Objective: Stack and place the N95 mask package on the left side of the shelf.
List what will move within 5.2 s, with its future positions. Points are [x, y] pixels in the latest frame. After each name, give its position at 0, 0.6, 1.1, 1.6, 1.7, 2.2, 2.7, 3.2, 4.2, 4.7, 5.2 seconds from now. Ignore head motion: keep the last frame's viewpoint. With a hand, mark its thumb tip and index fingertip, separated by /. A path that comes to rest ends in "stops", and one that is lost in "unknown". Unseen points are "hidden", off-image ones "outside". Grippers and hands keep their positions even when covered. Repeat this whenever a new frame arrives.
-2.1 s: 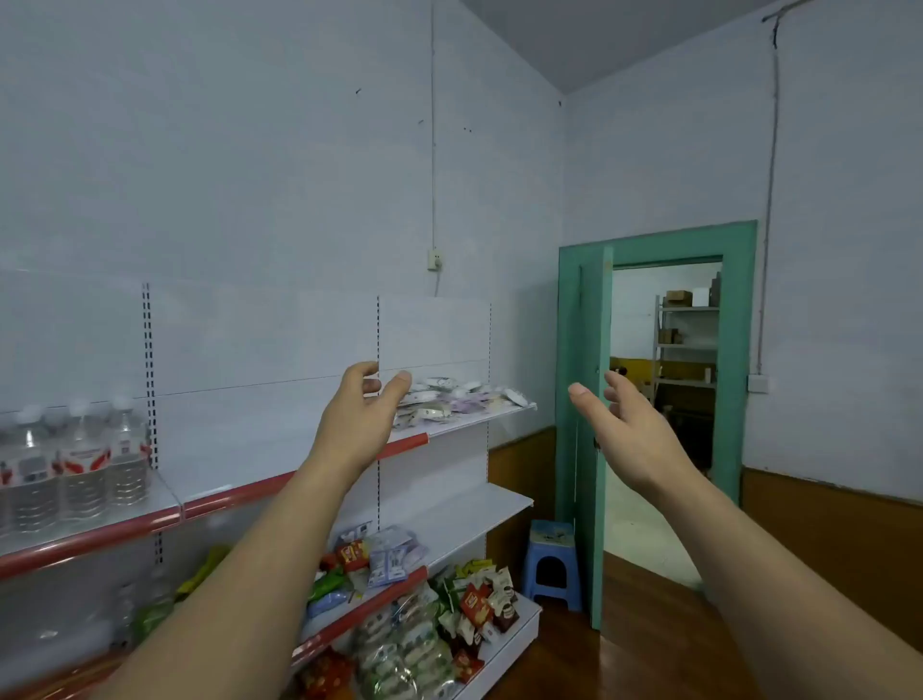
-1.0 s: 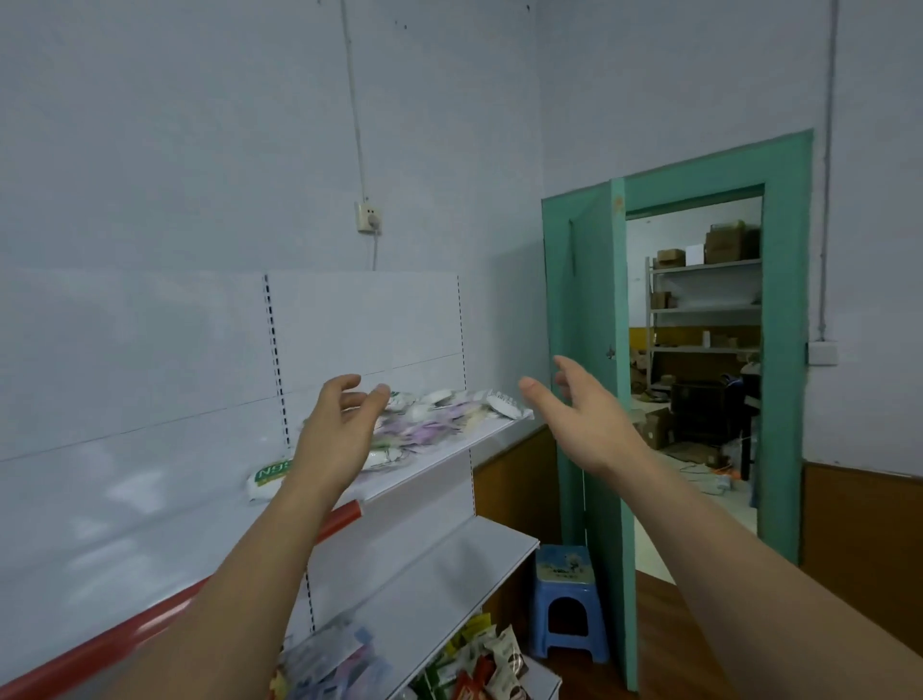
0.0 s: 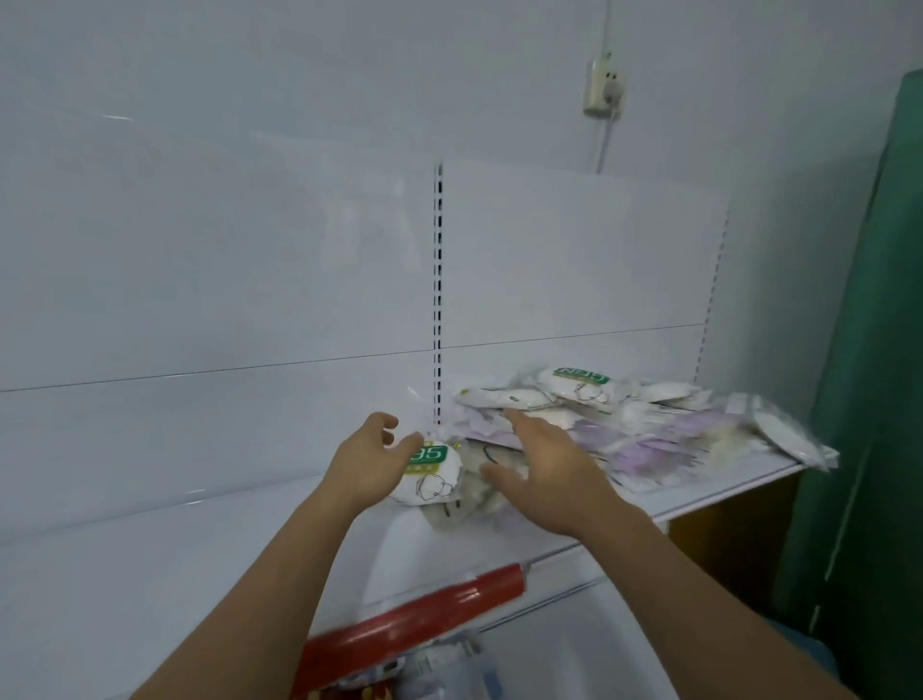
white N95 mask pack with green label: [428, 472] [419, 474] [405, 437] [441, 379] [460, 379] [528, 398] [477, 410] [432, 434] [394, 490] [62, 592] outside
white N95 mask pack with green label: [578, 385] [578, 385] [578, 385] [570, 382] [572, 385] [554, 345] [488, 357] [430, 384] [393, 472] [49, 564] outside
white N95 mask pack with green label: [505, 397] [505, 397] [505, 397] [505, 397] [505, 397] [505, 397] [505, 397] [501, 401] [364, 414] [71, 475] outside
left hand: [417, 429]/[397, 420] [408, 456]/[391, 472] [395, 416]/[385, 416] [427, 362]/[426, 354] [447, 362]/[446, 355] [513, 355]/[514, 357] [475, 353]/[467, 344] [415, 372]/[399, 365] [365, 407]/[328, 413] [4, 449]/[48, 464] outside
right hand: [485, 460]/[507, 402] [448, 487]/[450, 473] [453, 432]/[448, 437] [576, 406]/[585, 364] [588, 411]/[589, 377] [607, 358]/[587, 338] [580, 363]/[565, 335] [526, 397]/[520, 396] [431, 429]/[410, 415] [89, 471]/[96, 472] outside

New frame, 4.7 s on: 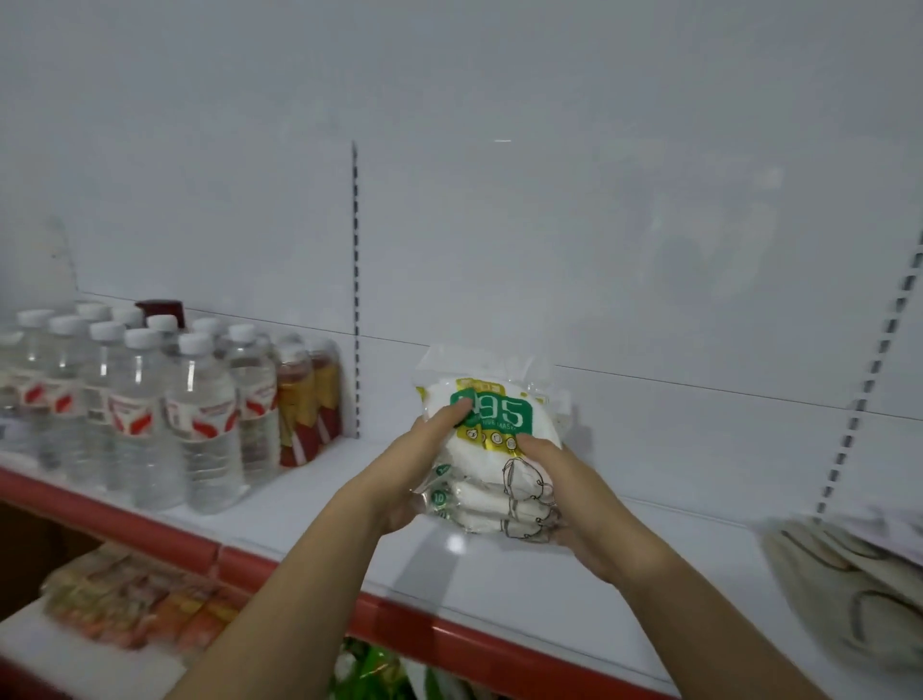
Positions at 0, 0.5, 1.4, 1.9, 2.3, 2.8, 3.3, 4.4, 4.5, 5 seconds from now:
white N95 mask pack with green label: [487, 525] [390, 514] [379, 488] [366, 478] [356, 470] stops
white N95 mask pack with green label: [487, 501] [380, 489] [372, 466] [364, 459] [358, 453] stops
white N95 mask pack with green label: [489, 430] [373, 441] [361, 424] stops
left hand: [474, 400]/[480, 417] [371, 478]/[352, 413] [344, 463]/[358, 405] [389, 440]/[382, 381] [557, 439]/[550, 408] outside outside outside outside outside
right hand: [515, 436]/[507, 436] [389, 435]/[410, 458] [357, 472]/[382, 412] [395, 457]/[428, 406] [580, 473]/[605, 421] outside outside outside outside outside

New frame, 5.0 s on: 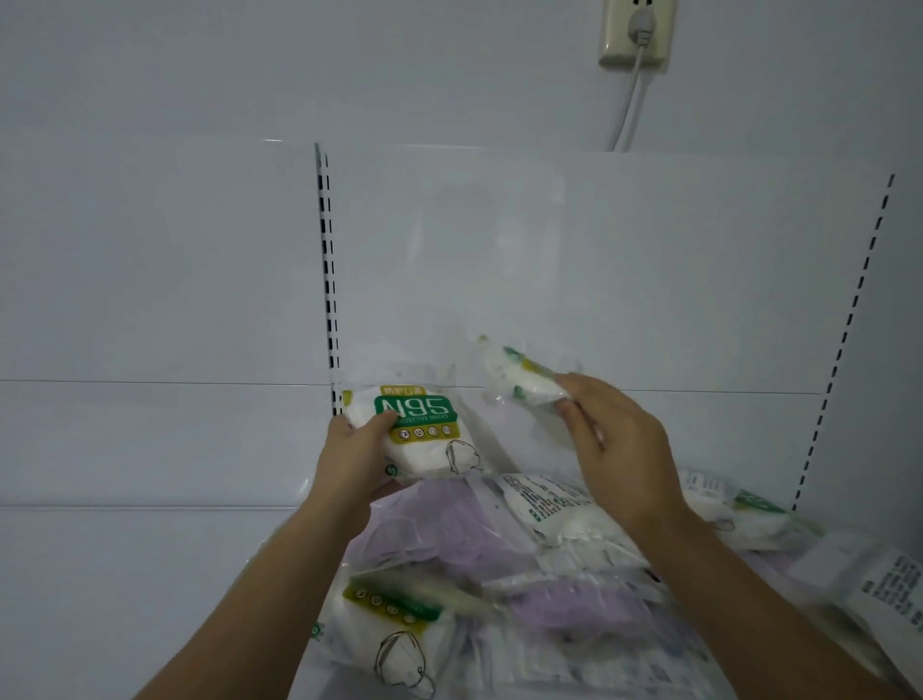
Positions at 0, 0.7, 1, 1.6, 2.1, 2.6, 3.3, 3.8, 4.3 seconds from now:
white N95 mask pack with green label: [414, 432] [496, 484] hidden hidden hidden hidden outside hidden hidden
white N95 mask pack with green label: [525, 374] [513, 429] [509, 433] [494, 426] hidden hidden outside hidden hidden
white N95 mask pack with green label: [704, 494] [668, 496] [653, 497] [603, 399] [468, 454] [197, 474] outside outside outside
left hand: [393, 415]/[379, 410] [500, 417]/[499, 407] [500, 419]/[492, 409] [505, 414]/[497, 404] [418, 432]/[440, 435] [59, 438]/[140, 458] outside outside outside
right hand: [568, 395]/[560, 376] [610, 473]/[596, 428] [686, 518]/[663, 478] [656, 411]/[654, 404] [501, 467]/[504, 452] [121, 458]/[151, 440] outside outside outside

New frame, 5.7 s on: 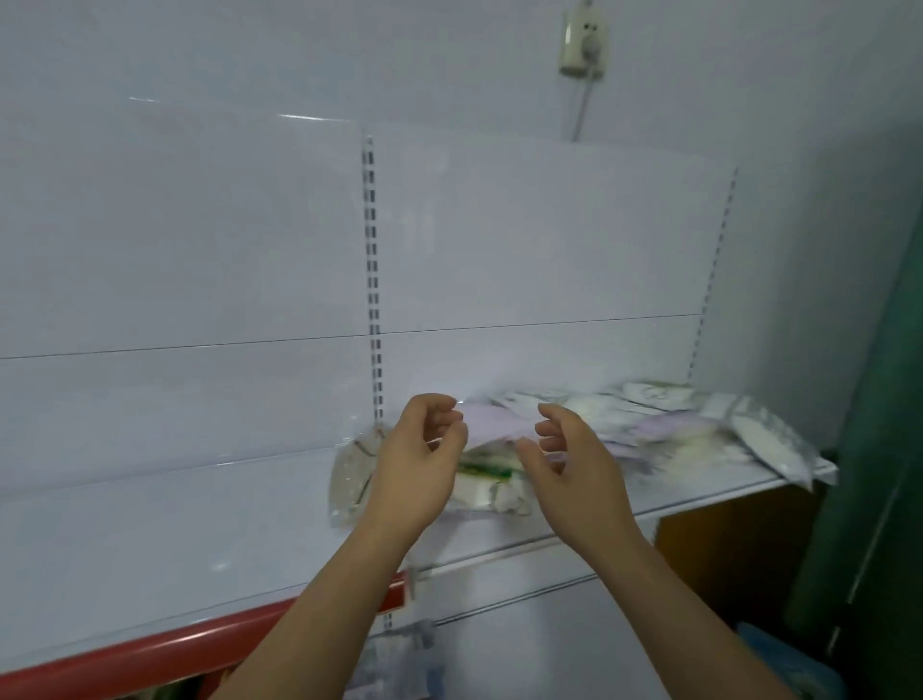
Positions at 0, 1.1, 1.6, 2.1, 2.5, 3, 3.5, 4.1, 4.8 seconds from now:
white N95 mask pack with green label: [656, 393] [559, 373] [593, 344] [580, 365] [578, 371] [606, 404] hidden hidden hidden
white N95 mask pack with green label: hidden [694, 376] [694, 376] [670, 384] [678, 346] [659, 354] [681, 350] [706, 367] [721, 372]
white N95 mask pack with green label: [772, 440] [772, 440] [772, 440] [772, 440] [772, 440] [772, 440] [772, 440] [803, 410] [768, 362]
left hand: [458, 422]/[457, 405] [555, 335]/[525, 333] [608, 329]/[603, 341] [590, 347]/[575, 342] [583, 353]/[568, 350] [629, 336]/[624, 342] [651, 342]/[644, 338] [674, 359]/[662, 355] [699, 355]/[668, 358]
right hand: [524, 436]/[536, 402] [608, 342]/[601, 347] [670, 331]/[658, 339] [664, 406]/[653, 385] [668, 367]/[664, 334] [676, 395]/[645, 352] [763, 398]/[761, 365] [807, 423]/[798, 411] [790, 358]/[770, 367]

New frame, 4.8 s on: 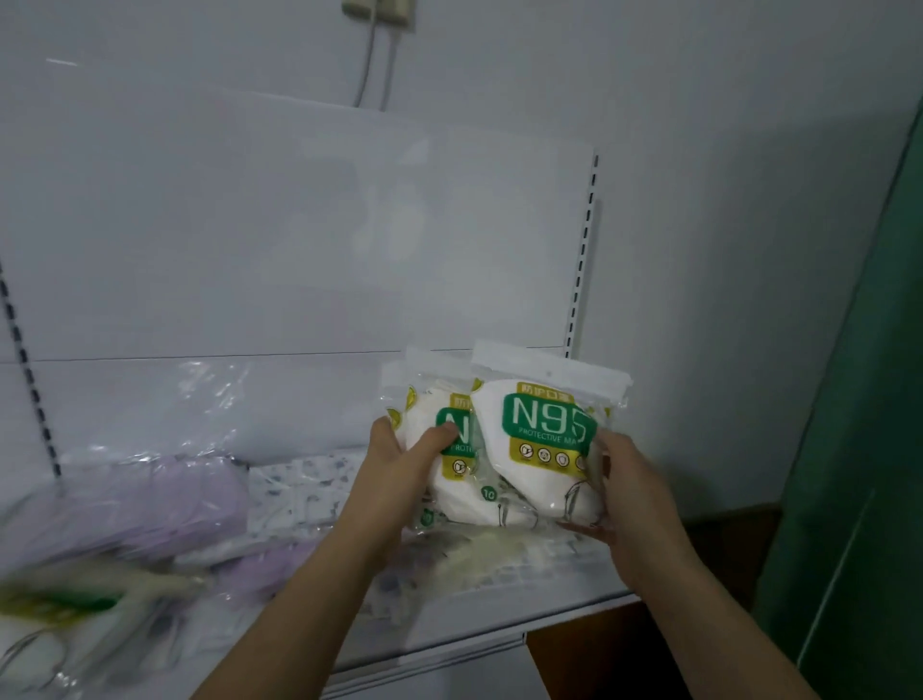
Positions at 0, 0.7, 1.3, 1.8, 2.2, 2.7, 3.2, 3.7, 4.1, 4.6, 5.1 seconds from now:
white N95 mask pack with green label: [454, 455] outside outside outside hidden hidden hidden outside stops
white N95 mask pack with green label: [542, 440] [49, 484] outside outside outside outside outside stops
left hand: [452, 420]/[424, 419] outside/[35, 434] outside outside outside outside outside outside outside [49, 555]/[74, 517] outside
right hand: [589, 431]/[558, 444] [85, 432]/[142, 410] outside outside outside outside outside outside outside [193, 593]/[223, 545] outside/[68, 628]

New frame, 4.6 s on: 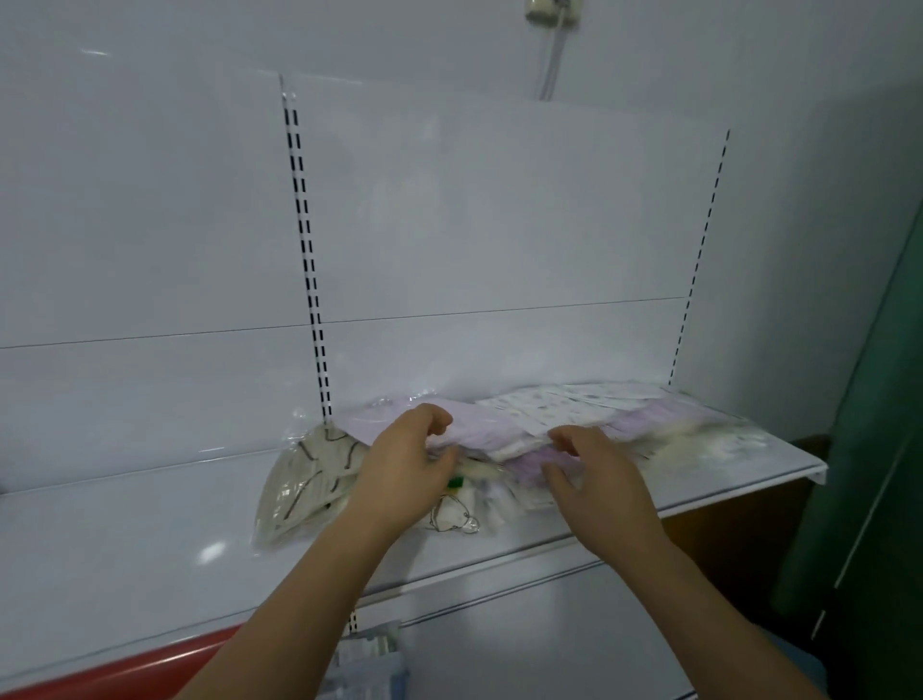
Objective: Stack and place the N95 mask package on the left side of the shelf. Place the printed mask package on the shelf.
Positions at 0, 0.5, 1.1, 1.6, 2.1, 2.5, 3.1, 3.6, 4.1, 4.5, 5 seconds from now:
white N95 mask pack with green label: [454, 502] [434, 503] [415, 542] [271, 549] outside outside outside outside hidden hidden hidden
clear pack of lilac masks: [433, 424] [433, 424] [433, 424] [433, 424] [433, 424] [433, 424] [433, 424] [433, 424] [413, 437] [414, 438] [434, 445]
left hand: [450, 441]/[450, 419] [405, 453]/[400, 442] [393, 514]/[384, 522] [223, 544]/[197, 498] outside outside outside [226, 443]/[226, 425] [394, 447]/[365, 448] [391, 432]/[366, 412] [399, 435]/[377, 443]
right hand: [546, 463]/[549, 435] [446, 542]/[449, 495] [481, 563]/[459, 535] [308, 528]/[309, 502] outside outside outside [275, 434]/[265, 418] [438, 439]/[474, 422] [437, 435]/[447, 406] [478, 407]/[459, 411]

